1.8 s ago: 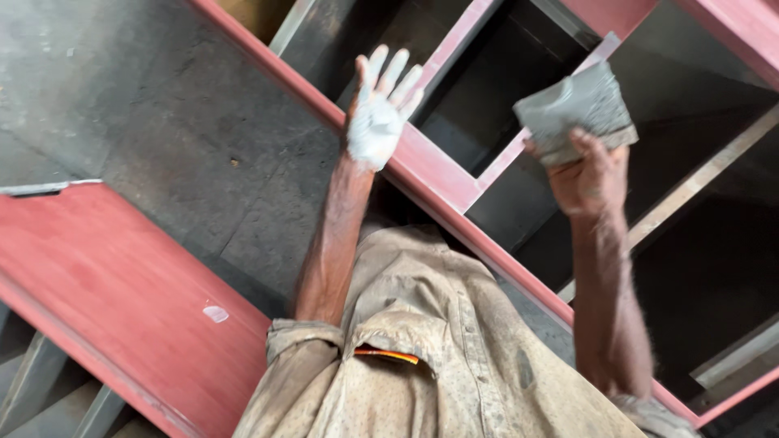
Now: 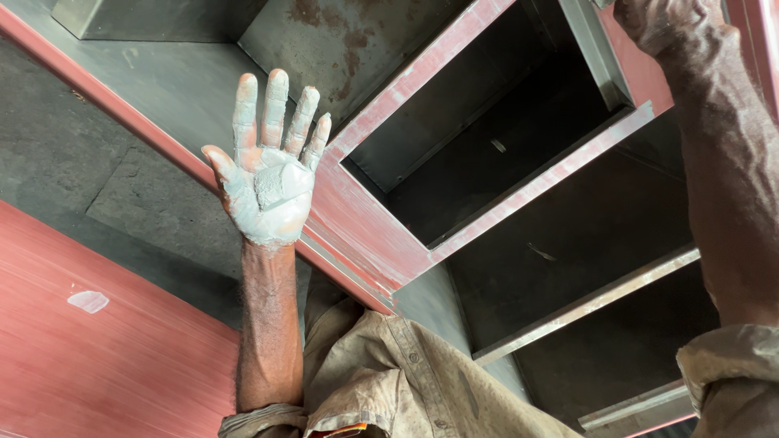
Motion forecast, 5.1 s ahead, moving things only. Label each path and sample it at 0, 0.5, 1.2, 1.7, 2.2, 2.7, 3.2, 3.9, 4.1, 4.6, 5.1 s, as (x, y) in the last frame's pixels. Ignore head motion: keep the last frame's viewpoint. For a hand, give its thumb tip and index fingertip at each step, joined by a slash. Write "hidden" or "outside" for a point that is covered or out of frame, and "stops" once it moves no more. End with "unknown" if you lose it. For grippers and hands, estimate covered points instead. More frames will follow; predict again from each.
flat grey putty scraper: hidden hidden (615, 45) (640, 109) (672, 166) (472, 261) (595, 102) (644, 131) (623, 124) (601, 109) (652, 132)
left hand: (203, 155)/(246, 80) (199, 154)/(242, 84) (191, 145)/(232, 76) (187, 136)/(228, 71) (358, 175)/(392, 105) (482, 154)/(483, 86) (307, 142)/(325, 99) (273, 139)/(308, 101) (269, 138)/(305, 101) (272, 135)/(307, 97) (272, 131)/(308, 93)

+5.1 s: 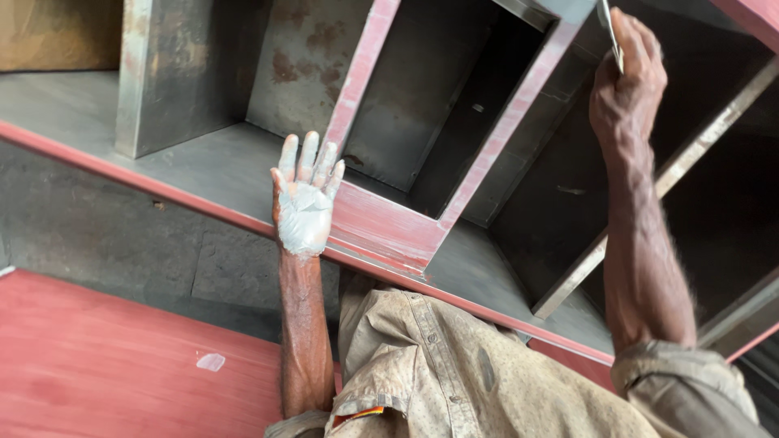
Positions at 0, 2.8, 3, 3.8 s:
flat grey putty scraper: (610, 32) hidden outside (420, 187)
left hand: (268, 172)/(291, 133) (228, 168)/(266, 124) (231, 163)/(266, 118) (251, 126)/(287, 57)

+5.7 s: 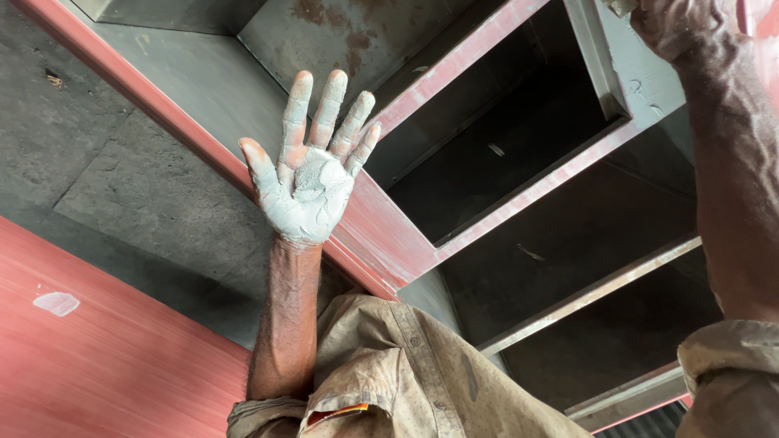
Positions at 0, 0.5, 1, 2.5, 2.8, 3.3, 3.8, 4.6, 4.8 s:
flat grey putty scraper: hidden hidden (625, 47) (537, 269) (515, 281) (572, 138) outside (680, 106) (676, 95)
left hand: (236, 143)/(304, 75) (237, 145)/(304, 77) (224, 135)/(291, 72) (396, 113)/(467, 71) (389, 96)/(483, 68) (272, 128)/(335, 74) (268, 145)/(335, 81) (266, 146)/(333, 87) (266, 146)/(332, 87)

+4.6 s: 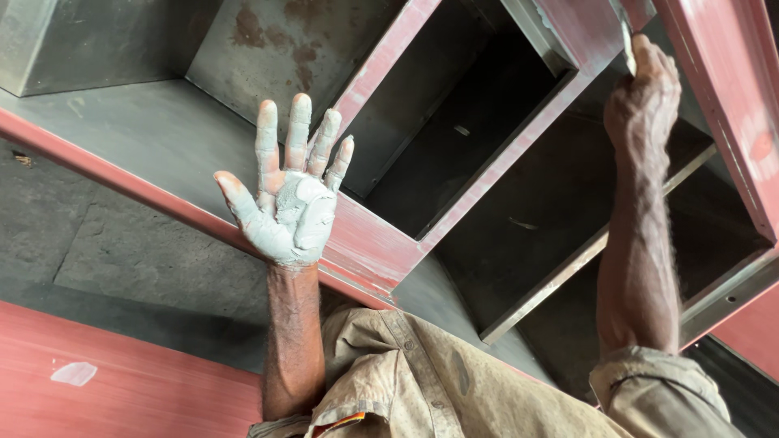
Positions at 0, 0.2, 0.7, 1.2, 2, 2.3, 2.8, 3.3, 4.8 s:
flat grey putty scraper: (628, 44) (622, 35) (612, 36) (635, 30) (507, 154) (614, 9) (624, 7) (635, 4) hidden
left hand: (211, 175)/(268, 103) (212, 176)/(268, 104) (212, 175)/(269, 105) (215, 171)/(274, 102) (304, 78)/(374, 13) (233, 120)/(296, 59) (233, 130)/(293, 72) (236, 123)/(296, 66) (239, 121)/(300, 65)
right hand: (644, 76)/(631, 48) (640, 63)/(624, 45) (632, 50)/(627, 22) (644, 43)/(628, 35) (524, 175)/(513, 140) (634, 22)/outside outside (639, 25)/outside unknown

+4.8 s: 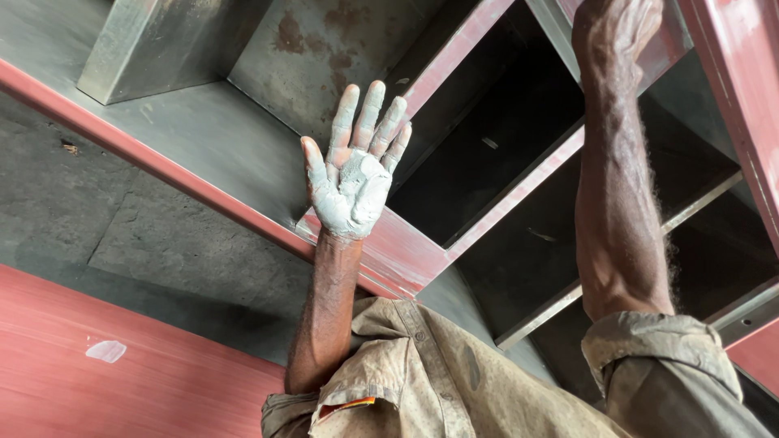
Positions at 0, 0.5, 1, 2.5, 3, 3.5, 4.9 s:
flat grey putty scraper: hidden hidden hidden hidden hidden (617, 28) (593, 198)
left hand: (298, 137)/(353, 86) (300, 137)/(355, 87) (317, 119)/(366, 73) (282, 155)/(330, 91) (277, 162)/(326, 93) (271, 163)/(320, 94) (296, 169)/(361, 93)

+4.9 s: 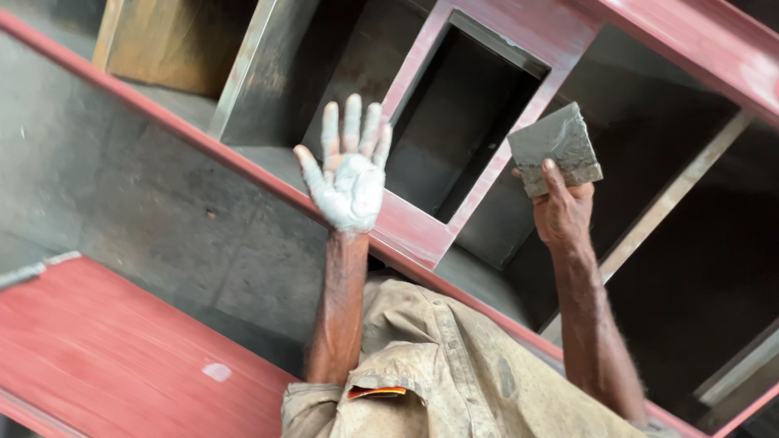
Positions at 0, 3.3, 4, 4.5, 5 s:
flat grey putty scraper: (554, 150) hidden (484, 147) (456, 116) (470, 119)
left hand: (291, 146)/(328, 97) (270, 148)/(305, 115) (251, 89)/(302, 45) (179, 59)/(249, 58) (142, 38)/(214, 58)

